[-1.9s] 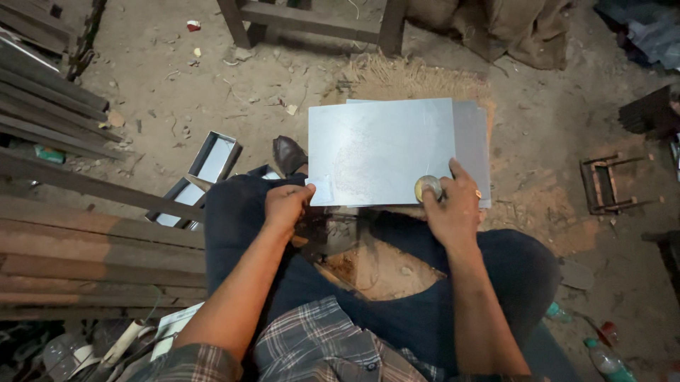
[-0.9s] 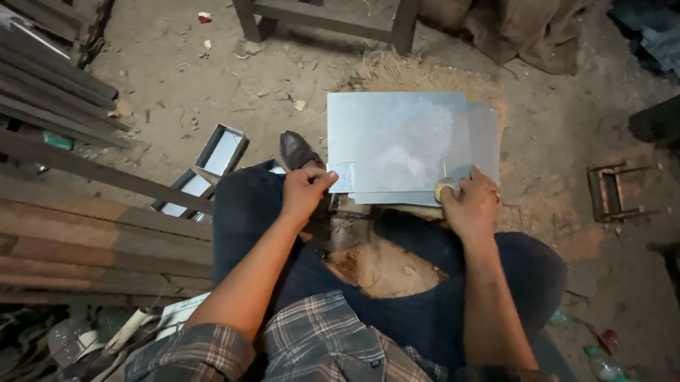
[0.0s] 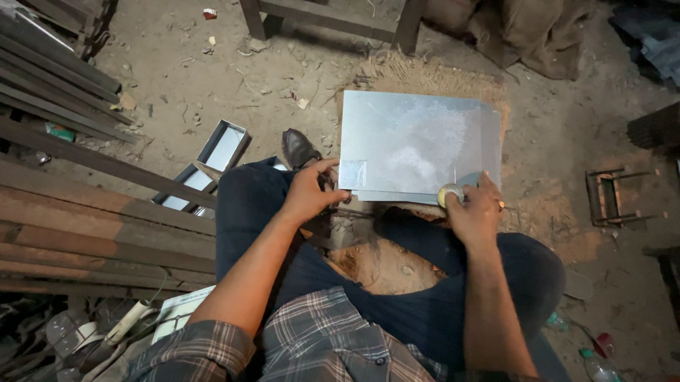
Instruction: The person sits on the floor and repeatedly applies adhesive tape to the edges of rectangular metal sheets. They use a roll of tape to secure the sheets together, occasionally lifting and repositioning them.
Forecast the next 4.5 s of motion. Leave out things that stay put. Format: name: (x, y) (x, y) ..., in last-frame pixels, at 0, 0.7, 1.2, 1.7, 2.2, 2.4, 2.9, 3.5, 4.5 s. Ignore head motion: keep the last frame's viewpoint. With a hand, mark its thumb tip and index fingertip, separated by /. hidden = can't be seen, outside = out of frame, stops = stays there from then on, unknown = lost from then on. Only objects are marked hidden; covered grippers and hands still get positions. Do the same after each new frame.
left hand: (346, 198)/(341, 162) (344, 196)/(342, 156) (345, 196)/(344, 162) (345, 196)/(345, 162) (347, 197)/(344, 160) (347, 196)/(344, 161) (347, 196)/(335, 154) (342, 192)/(334, 177) (343, 192)/(337, 162)

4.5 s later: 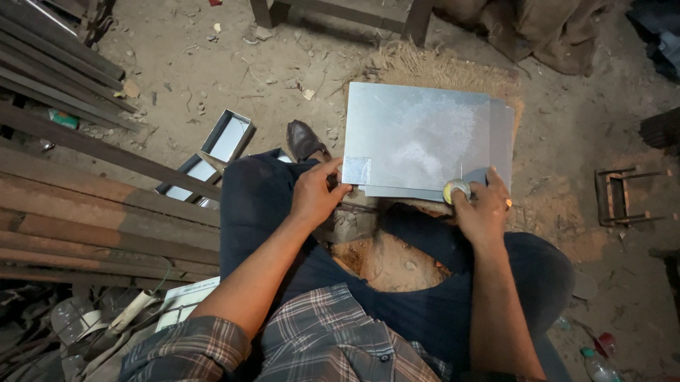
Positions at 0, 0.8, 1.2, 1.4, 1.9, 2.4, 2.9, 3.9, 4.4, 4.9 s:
round yellow tape roll: (456, 192) (457, 191) (458, 191) (458, 192) (458, 190) (457, 190) (456, 190) (457, 190) (465, 178) (403, 181)
left hand: (350, 187)/(345, 156) (348, 187)/(344, 163) (347, 186)/(338, 164) (354, 189)/(339, 146) (358, 188)/(353, 154) (358, 187)/(353, 154) (351, 189)/(336, 153) (350, 185)/(343, 172) (332, 164)/(332, 164) (358, 162)/(342, 164)
right hand: (456, 192)/(465, 187) (456, 192)/(466, 189) (457, 192)/(466, 189) (457, 192)/(466, 188) (457, 192)/(465, 189) (456, 190)/(465, 187) (455, 192)/(467, 186) (457, 189)/(473, 183) (467, 178)/(477, 168) (400, 178)/(408, 185)

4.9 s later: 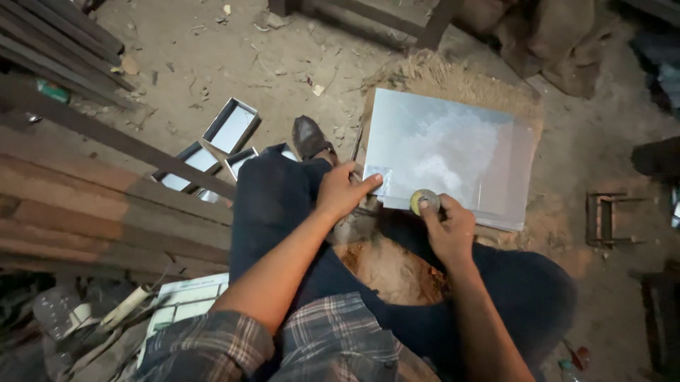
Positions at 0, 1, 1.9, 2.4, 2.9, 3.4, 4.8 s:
round yellow tape roll: (425, 203) (396, 190) (395, 184) (395, 182) (396, 178) (398, 170) (398, 168)
left hand: (380, 179)/(360, 177) (379, 177)/(372, 184) stops
right hand: (422, 200)/(429, 207) (394, 183)/(405, 192) (392, 180)/(399, 186) (391, 176)/(399, 187) (392, 170)/(403, 184) (396, 165)/(406, 180) (398, 161)/(404, 172)

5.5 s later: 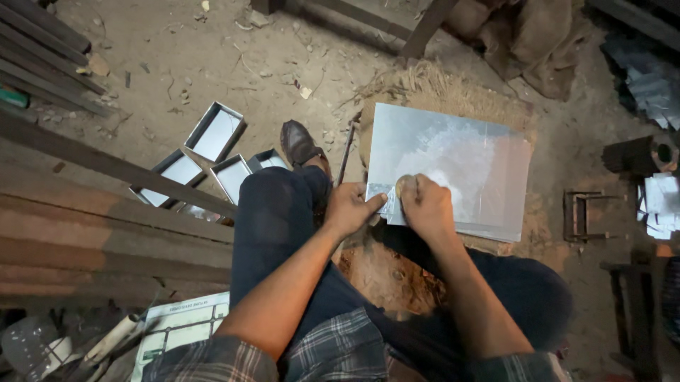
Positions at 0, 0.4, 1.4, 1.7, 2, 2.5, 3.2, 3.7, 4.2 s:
round yellow tape roll: (405, 186) (404, 182) (418, 176) (397, 175) (374, 177) (390, 178) (390, 179) (390, 179) (421, 248)
right hand: (405, 177)/(411, 186) (402, 180)/(411, 188) (418, 177)/(424, 178) (395, 179)/(400, 175) (377, 183)/(378, 180) (391, 184)/(399, 179) (373, 184)/(372, 176) (387, 183)/(394, 178) (425, 245)/(427, 242)

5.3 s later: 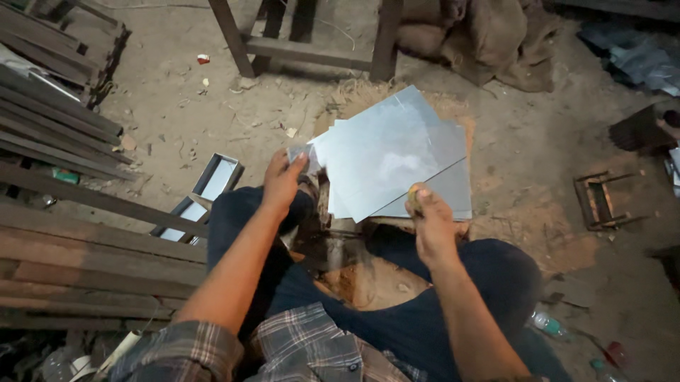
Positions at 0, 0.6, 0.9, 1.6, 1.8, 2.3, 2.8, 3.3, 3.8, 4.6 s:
large rectangular metal sheet: (387, 153) (386, 156) (372, 153) stops
small square metal piece: (303, 158) (313, 163) (313, 189) (326, 193) (325, 193) (335, 195) (335, 194) (331, 193) (333, 193) (327, 190)
round yellow tape roll: (415, 198) (406, 196) (417, 177) (421, 192) (420, 194) (420, 196) (420, 195) (416, 193) (417, 196) (416, 199)
left hand: (301, 159)/(301, 154) (317, 160)/(315, 164) (316, 188)/(314, 192) (318, 191)/(317, 192) (318, 194)/(314, 193) (327, 197)/(321, 193) (320, 200)/(317, 193) (329, 210)/(320, 199) (328, 208)/(321, 199) (321, 201)/(314, 195)
right hand: (425, 192)/(414, 188) (413, 192)/(413, 182) (422, 173)/(428, 158) (425, 188)/(423, 178) (424, 189)/(425, 177) (423, 192)/(427, 179) (423, 191)/(426, 178) (419, 190)/(423, 177) stops

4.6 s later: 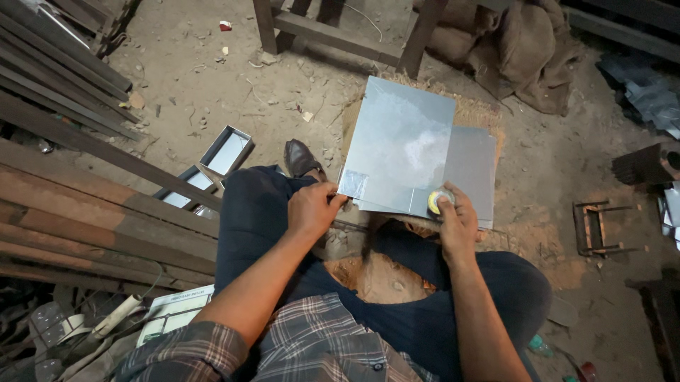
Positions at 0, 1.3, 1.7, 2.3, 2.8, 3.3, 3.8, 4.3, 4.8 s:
round yellow tape roll: (440, 203) (440, 200) (440, 201) (440, 201) (439, 201) (439, 201) (441, 200) (438, 199) (390, 188)
left hand: (346, 195)/(338, 189) (351, 203)/(352, 167) (349, 205)/(352, 171) (351, 210)/(341, 165) (348, 207)/(341, 181) (342, 207)/(338, 194) (340, 185)/(332, 191) (362, 188)/(339, 196) (362, 192)/(342, 197)
right hand: (443, 199)/(445, 185) (442, 198)/(445, 184) (443, 197)/(445, 186) (444, 197)/(444, 186) (442, 197)/(443, 186) (443, 197)/(443, 185) (442, 197)/(444, 185) (440, 196)/(448, 188) (388, 185)/(397, 191)

